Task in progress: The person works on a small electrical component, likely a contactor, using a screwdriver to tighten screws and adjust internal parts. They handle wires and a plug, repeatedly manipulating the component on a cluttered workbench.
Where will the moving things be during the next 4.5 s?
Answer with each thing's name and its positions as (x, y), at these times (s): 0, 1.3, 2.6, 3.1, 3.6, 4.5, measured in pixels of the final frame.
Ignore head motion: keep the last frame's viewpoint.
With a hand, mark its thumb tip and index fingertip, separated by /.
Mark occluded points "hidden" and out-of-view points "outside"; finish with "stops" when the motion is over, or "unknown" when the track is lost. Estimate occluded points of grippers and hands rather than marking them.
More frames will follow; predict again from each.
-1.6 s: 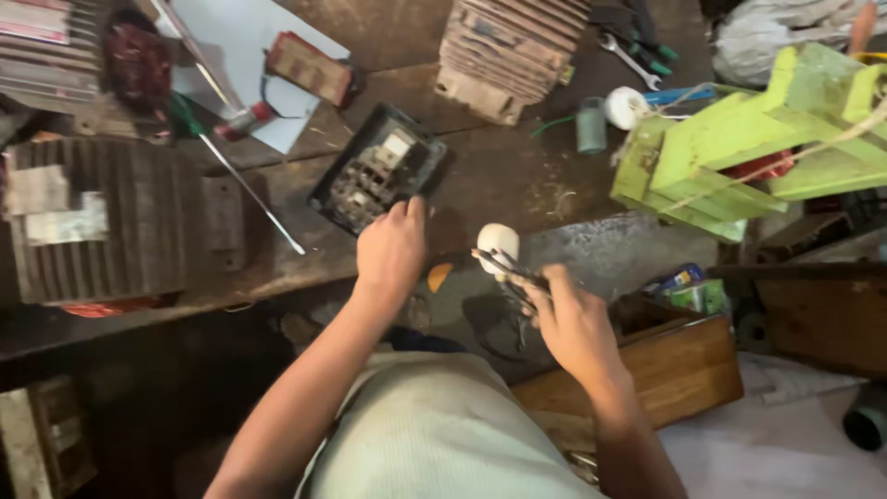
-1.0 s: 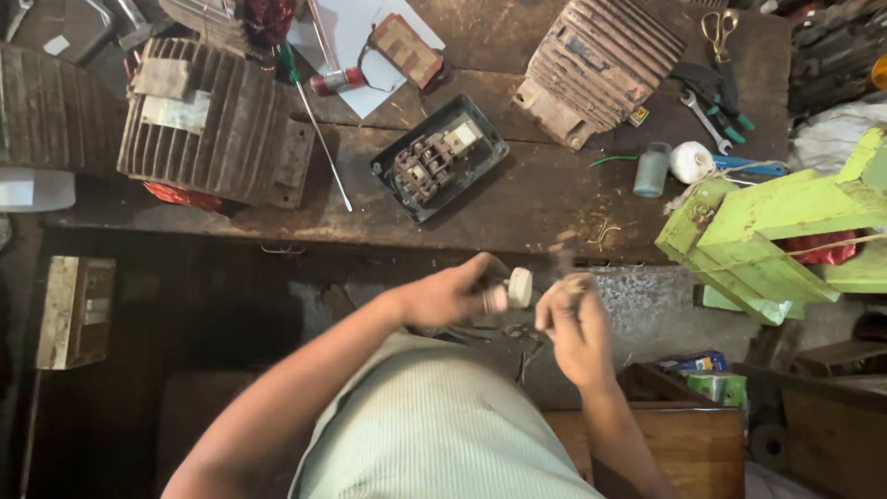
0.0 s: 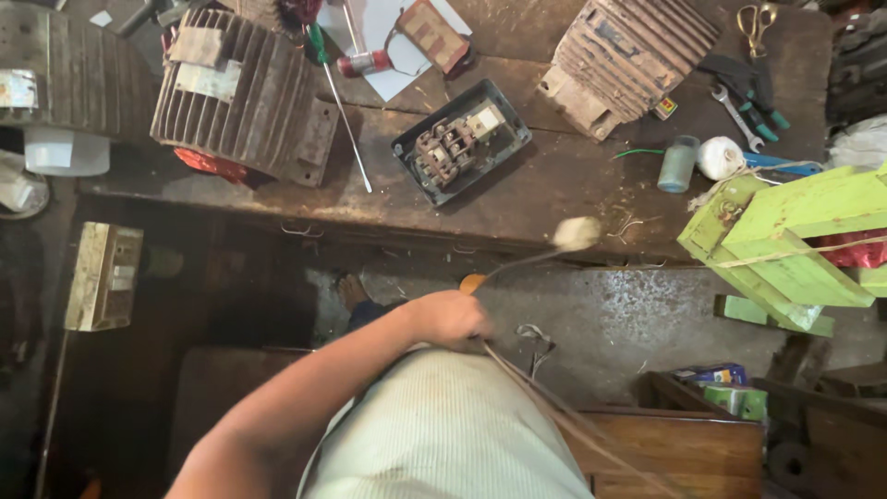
test lead cable with white plug: (485, 341) (472, 287) (395, 232) (427, 221) (438, 217) (394, 206)
left hand: (482, 346)/(491, 338) (299, 324)/(306, 300) (155, 251)/(151, 242) (280, 229)/(280, 217) (366, 175)/(394, 190) (392, 198)/(379, 200)
right hand: (872, 442)/(859, 414) (470, 257)/(471, 244) (414, 188)/(422, 185) (440, 202)/(442, 198) (531, 183)/(527, 177) (496, 181)/(491, 166)

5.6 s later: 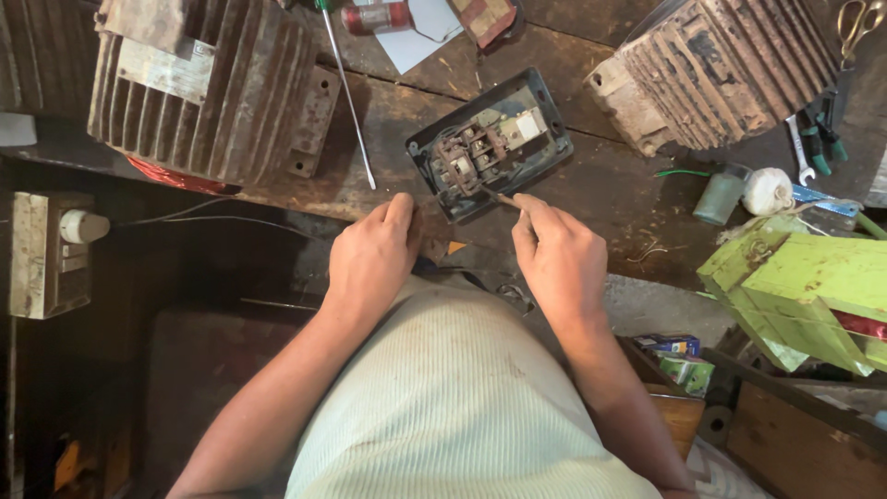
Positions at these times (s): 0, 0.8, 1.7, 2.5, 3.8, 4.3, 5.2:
test lead cable with white plug: (420, 229) (413, 230) (342, 217) (331, 221) (296, 227) (359, 202) (374, 201)
long green-handled screwdriver: (346, 89) (346, 89) (346, 89) (346, 89) (522, 110) (739, 209) (656, 201)
left hand: (415, 224)/(401, 216) (415, 230)/(432, 223) (346, 232)/(350, 238) (332, 238)/(339, 244) (315, 247)/(323, 236) (370, 213)/(374, 202) (386, 217)/(391, 204)
right hand: (524, 212)/(521, 196) (531, 240)/(513, 238) (495, 151)/(543, 107) (491, 152)/(561, 85) (488, 182)/(488, 152) outside/(863, 247) (837, 307)/(739, 228)

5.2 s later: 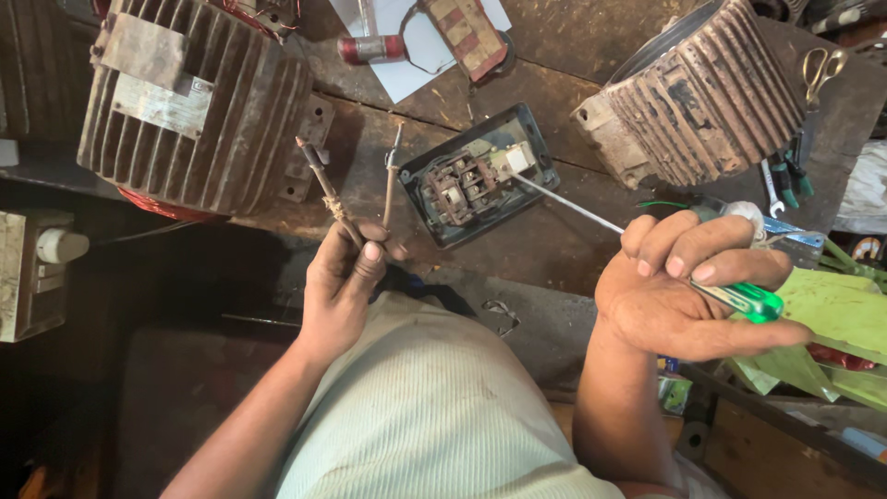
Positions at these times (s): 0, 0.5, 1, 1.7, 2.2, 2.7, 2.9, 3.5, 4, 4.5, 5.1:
long green-handled screwdriver: (638, 238) (641, 241) (639, 240) (625, 150) (617, 163) (619, 132) (626, 153) (640, 190) (638, 195) (647, 200) (605, 182)
right hand: (804, 349)/(714, 271) (806, 352)/(720, 272) (801, 349)/(715, 270) (799, 131)/(739, 150) (729, 129)/(668, 135) (772, 113)/(705, 100) (801, 137)/(714, 114) (846, 219)/(744, 192) (841, 224)/(740, 199) (850, 231)/(744, 211) (754, 163)/(667, 172)

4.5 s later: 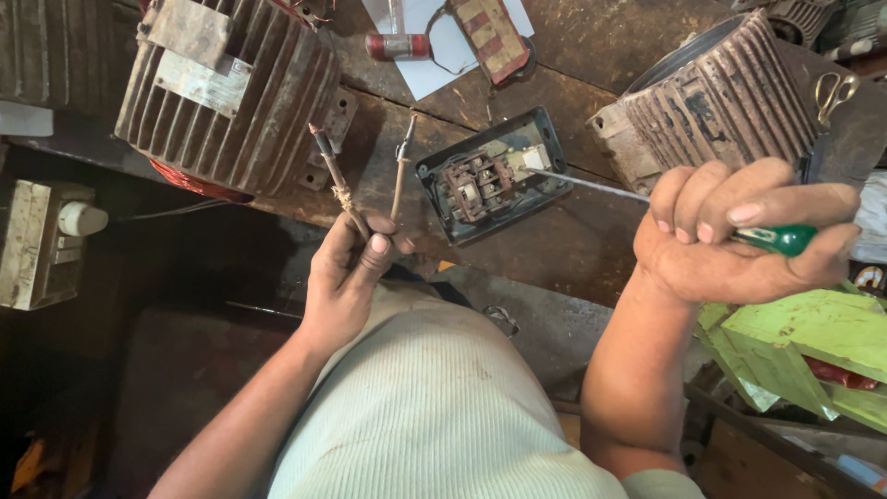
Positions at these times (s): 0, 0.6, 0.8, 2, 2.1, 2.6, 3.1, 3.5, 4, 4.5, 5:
test lead cable with white plug: (377, 225) (383, 225) (378, 226) (383, 224) (379, 223) (402, 182) (421, 112) (431, 128) stops
long green-handled screwdriver: (663, 202) (627, 179) (645, 152) (658, 201) (699, 189) (604, 167) (576, 142) stops
left hand: (384, 240)/(390, 229) (391, 240)/(397, 229) (386, 244)/(392, 230) (390, 241)/(396, 229) (387, 240)/(392, 227) (412, 200)/(417, 191) (436, 121)/(432, 113) (438, 135)/(432, 137) (436, 133)/(437, 130) stops
right hand: (860, 237)/(758, 214) (776, 159)/(689, 168) (788, 143)/(708, 139) (860, 191)/(739, 188) (878, 233)/(777, 205) (653, 224)/(652, 224) (512, 196)/(526, 192) (504, 186)/(516, 187) (496, 185)/(582, 128) (498, 187)/(559, 132) (542, 185)/(541, 136)

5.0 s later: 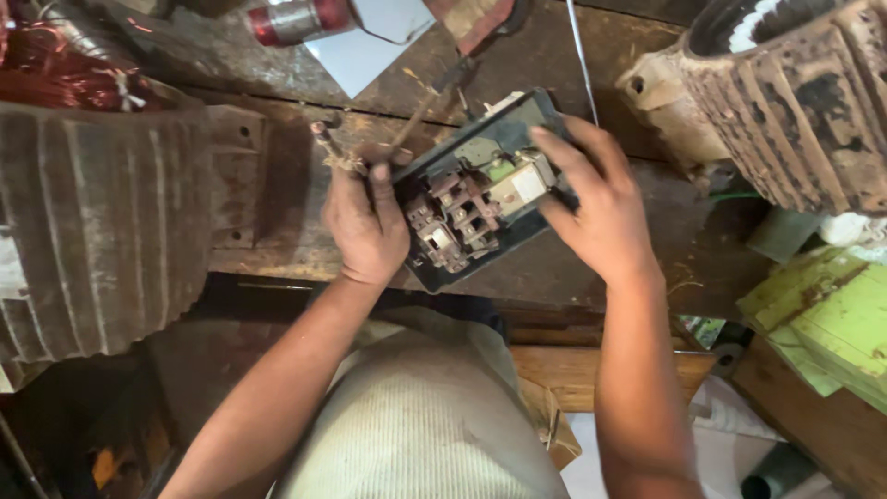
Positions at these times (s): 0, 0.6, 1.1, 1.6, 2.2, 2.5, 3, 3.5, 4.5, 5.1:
test lead cable with white plug: (363, 161) (354, 205) (345, 347) (324, 312) (331, 256) (335, 239) (326, 230) (327, 228) outside (325, 466)
contactor in open black box: (480, 190) (487, 228) (481, 264) (451, 293) (460, 259) (462, 246) (461, 239) (466, 235) (435, 232) (435, 232)
left hand: (377, 162)/(381, 153) (356, 155)/(354, 145) (341, 223)/(342, 207) (347, 216)/(342, 213) (357, 203)/(352, 190) (358, 200)/(359, 189) (360, 196)/(362, 186) (359, 194)/(361, 184) (319, 477)/(308, 432) (81, 357)/(65, 330)
right hand: (546, 199)/(539, 136) (570, 165)/(565, 126) (564, 171)/(562, 139) (519, 275)/(504, 237) (463, 274)/(459, 233) (464, 266)/(464, 227) (466, 262)/(461, 222) (465, 263)/(461, 222) (374, 448)/(354, 423) (361, 433)/(371, 419)

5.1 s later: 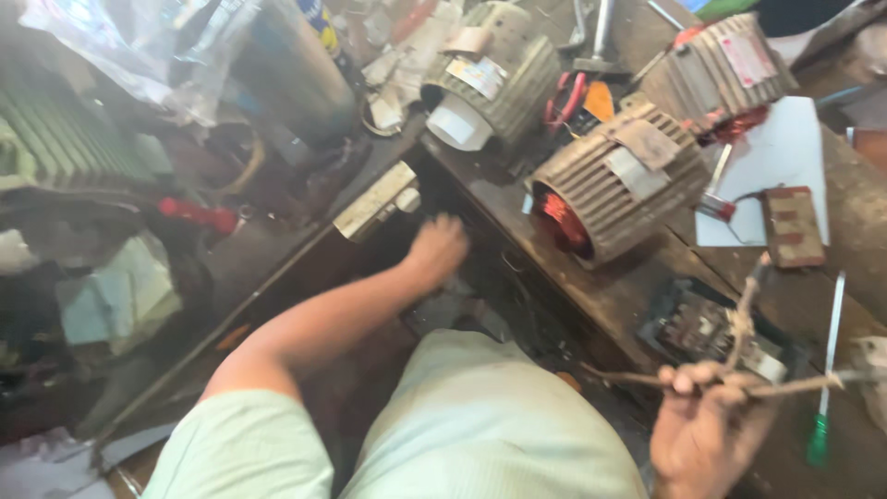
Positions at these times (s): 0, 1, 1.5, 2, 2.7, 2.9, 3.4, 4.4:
test lead cable with white plug: (714, 385) outside outside outside outside outside outside outside
contactor in open black box: (714, 337) (714, 337) (727, 350) (735, 345) (727, 339) (727, 340) (725, 343) (735, 348)
left hand: (467, 258)/(469, 241) (851, 488)/outside (766, 380)/(787, 362) (788, 364)/(802, 351) (768, 364)/(802, 353) (774, 365)/(802, 358) (771, 365)/(789, 359) (768, 351)/(775, 338)
right hand: (725, 390)/(723, 390) outside outside unknown

